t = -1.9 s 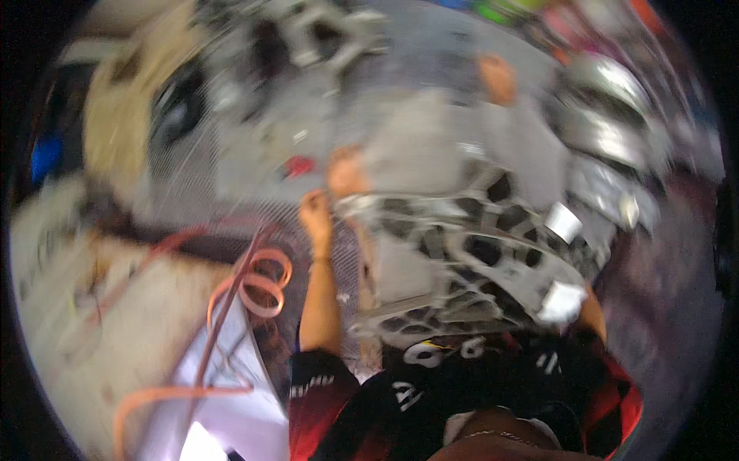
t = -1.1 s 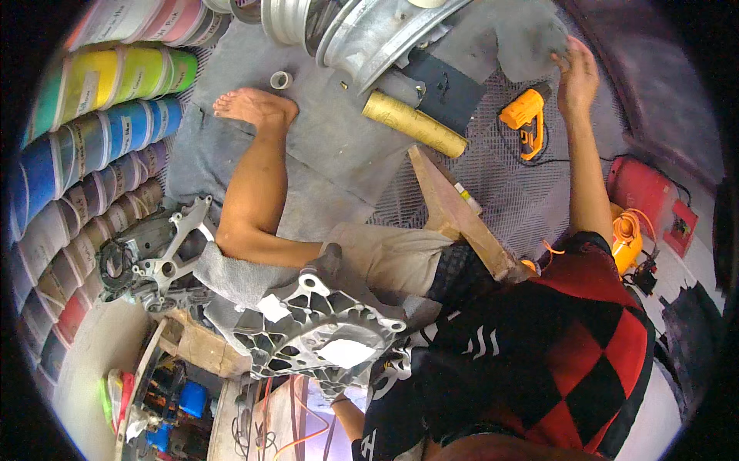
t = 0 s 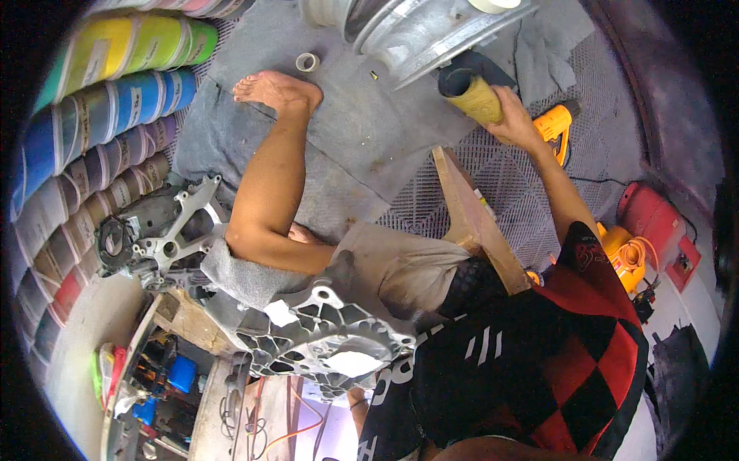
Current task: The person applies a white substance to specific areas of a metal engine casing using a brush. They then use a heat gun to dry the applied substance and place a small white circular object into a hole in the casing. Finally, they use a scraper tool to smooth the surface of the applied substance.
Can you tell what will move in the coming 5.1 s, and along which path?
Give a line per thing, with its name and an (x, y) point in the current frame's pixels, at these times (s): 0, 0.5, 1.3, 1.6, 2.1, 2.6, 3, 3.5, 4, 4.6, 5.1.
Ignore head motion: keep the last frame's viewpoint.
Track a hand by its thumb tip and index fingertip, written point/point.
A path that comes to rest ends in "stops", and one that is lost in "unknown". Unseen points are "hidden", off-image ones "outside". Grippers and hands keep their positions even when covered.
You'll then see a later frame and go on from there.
gray metal engine casing: (327, 340) (319, 349) (357, 332) (326, 345) (325, 337) stops
dark gray rag: (543, 58) (543, 58) hidden hidden hidden hidden hidden hidden hidden (558, 82) (543, 71)
yellow sandpaper roll: (473, 98) (451, 126) stops
black and yellow sandpaper sheet: (485, 69) (468, 86) (487, 102) stops
small dark round cap: hidden hidden hidden (267, 308) (267, 308) (265, 309) (229, 315) hidden hidden hidden hidden
left hand: (269, 78)/(243, 78) (340, 317)/(322, 312) (365, 345)/(359, 340) (348, 327)/(342, 321) (275, 298)/(268, 306) (270, 299)/(268, 303) (234, 300)/(235, 303) (203, 244)/(204, 244) (160, 304)/(162, 298) (198, 340)/(203, 341) (153, 328)/(151, 324)
right hand: (488, 121)/(490, 87) (476, 98)/(473, 73) (539, 53)/(534, 61) (525, 29)/(526, 37) outside/(548, 4) (595, 3)/(598, 27) (576, 18)/(577, 44) (506, 2)/(506, 27) (486, 3)/(484, 27) (528, 104)/(534, 104) (475, 150)/(481, 122)

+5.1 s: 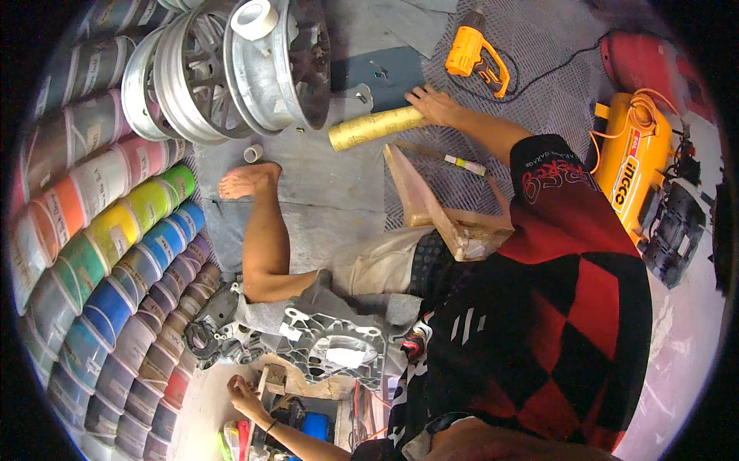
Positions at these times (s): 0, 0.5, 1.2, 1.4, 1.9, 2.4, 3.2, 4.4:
black and yellow sandpaper sheet: (381, 81) (378, 56) (383, 75) stops
white-handled craft knife: hidden (408, 98) hidden hidden hidden (437, 77) (270, 230) (290, 397)
left hand: (238, 377)/(238, 376) (248, 379)/(246, 377) (292, 397)/(292, 396) (301, 403)/(303, 401) (316, 404)/(314, 402) (297, 400)/(293, 397) (297, 332)/(283, 323) (294, 362)/(283, 358)
right hand: (423, 124)/(411, 98) (380, 10)/(384, 3) (435, 86)/(432, 87) (430, 87)/(425, 83) (429, 84)/(427, 80) (456, 69)/(461, 66) (316, 169)/(293, 171) (301, 357)/(288, 362)

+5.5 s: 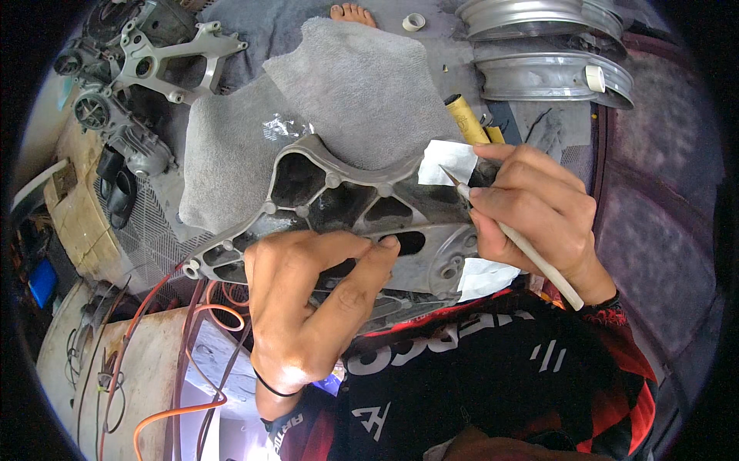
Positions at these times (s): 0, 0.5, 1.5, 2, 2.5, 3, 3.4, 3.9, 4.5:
white-handled craft knife: (514, 240) (510, 243) (558, 226) (553, 169) (539, 154) (515, 78) (518, 76) (537, 101) (552, 140)
left hand: (374, 285)/(385, 245) (367, 284)/(376, 247) (354, 283)/(360, 255) (357, 294)/(357, 263) (353, 293)/(350, 267) (347, 294)/(352, 268) (348, 295)/(352, 268) (349, 301)/(350, 272) (341, 301)/(339, 272)
right hand: (480, 205)/(484, 202) (481, 208)/(483, 203) (513, 207)/(516, 199) (490, 171)/(484, 159) (471, 171)/(465, 161) (474, 132)/(466, 131) (475, 124)/(474, 122) (488, 130)/(487, 123) (499, 150)/(505, 139)

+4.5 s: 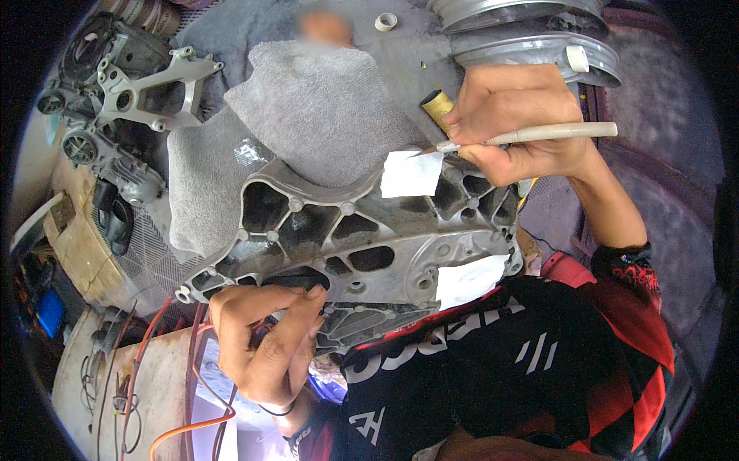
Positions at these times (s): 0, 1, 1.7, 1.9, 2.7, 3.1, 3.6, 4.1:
white-handled craft knife: (522, 135) (523, 209) (517, 208) (512, 211) (503, 236) (522, 229) (511, 224) (519, 203)
left hand: (317, 320)/(309, 294) (322, 320)/(314, 291) (324, 323)/(314, 294) (327, 323)/(317, 294) (321, 322)/(315, 296) (321, 325)/(313, 299) (322, 325)/(315, 302) (331, 330)/(320, 302)
right hand: (463, 153)/(470, 140) (484, 183)/(489, 176) (472, 186)/(481, 178) (473, 185)/(483, 176) (469, 207)/(481, 199) (473, 217)/(485, 201) (466, 210)/(473, 197) (475, 197)/(474, 185)

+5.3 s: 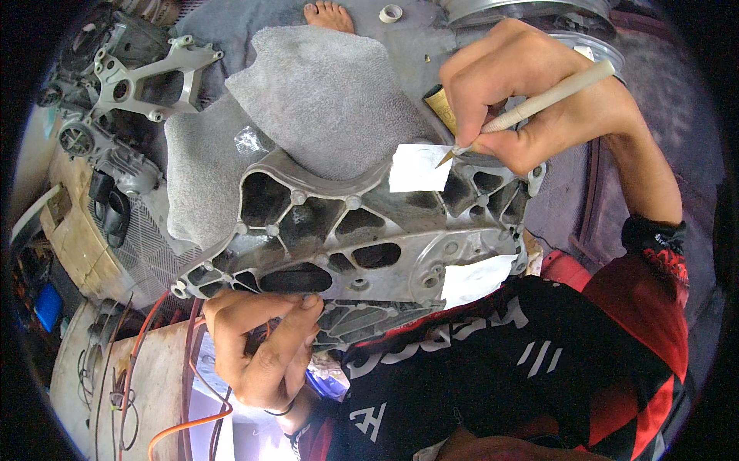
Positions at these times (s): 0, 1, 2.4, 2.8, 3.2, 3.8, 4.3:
gray metal engine casing: (358, 248) (354, 249) (378, 251) stops
white-handled craft knife: (529, 108) (464, 56) (621, 181) (605, 173) (596, 171) (530, 151) (515, 128)
small white masking tape square: (420, 168) (420, 168) (452, 222) (361, 279) (294, 294) (193, 311) (198, 349)
left hand: (325, 332)/(309, 305) (335, 330)/(324, 300) (419, 238)/(417, 229) (367, 218)/(345, 215) (409, 166)/(392, 111) (266, 281)/(207, 237) (257, 324)/(191, 289)
right hand: (485, 151)/(477, 138) (471, 139)/(472, 119) (608, 169)/(602, 147) (597, 156)/(581, 134) (576, 158)/(556, 142) (478, 173)/(478, 161) (464, 161)/(467, 150)

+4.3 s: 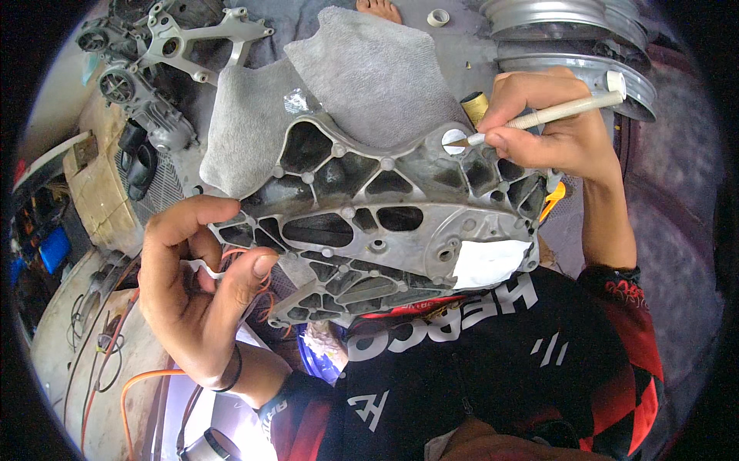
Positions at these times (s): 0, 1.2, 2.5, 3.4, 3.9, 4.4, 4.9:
white-handled craft knife: (540, 118) (530, 96) (568, 147) (499, 110) (445, 135) (454, 162) (454, 162)
orange heat gun: (553, 198) (553, 198) (553, 198) (553, 198) (553, 198) (557, 197) (533, 187)
small white masking tape square: (204, 270) (249, 249) hidden (197, 274) hidden hidden hidden
small white tape disc: (455, 142) (455, 143) (450, 145) (138, 260) (127, 249) (113, 272) (104, 289)
left hand: (272, 256)/(217, 207) (312, 242)/(274, 215) (432, 158)/(443, 142) (147, 235)/(161, 249) (136, 241)/(132, 229) (108, 252)/(108, 254) (97, 272)/(100, 242)
right hand: (493, 141)/(496, 132) (497, 112)/(499, 112) (584, 149)/(574, 138) (500, 120)/(498, 120) (475, 161)/(476, 157) (528, 195)/(539, 194) (524, 189)/(526, 191)

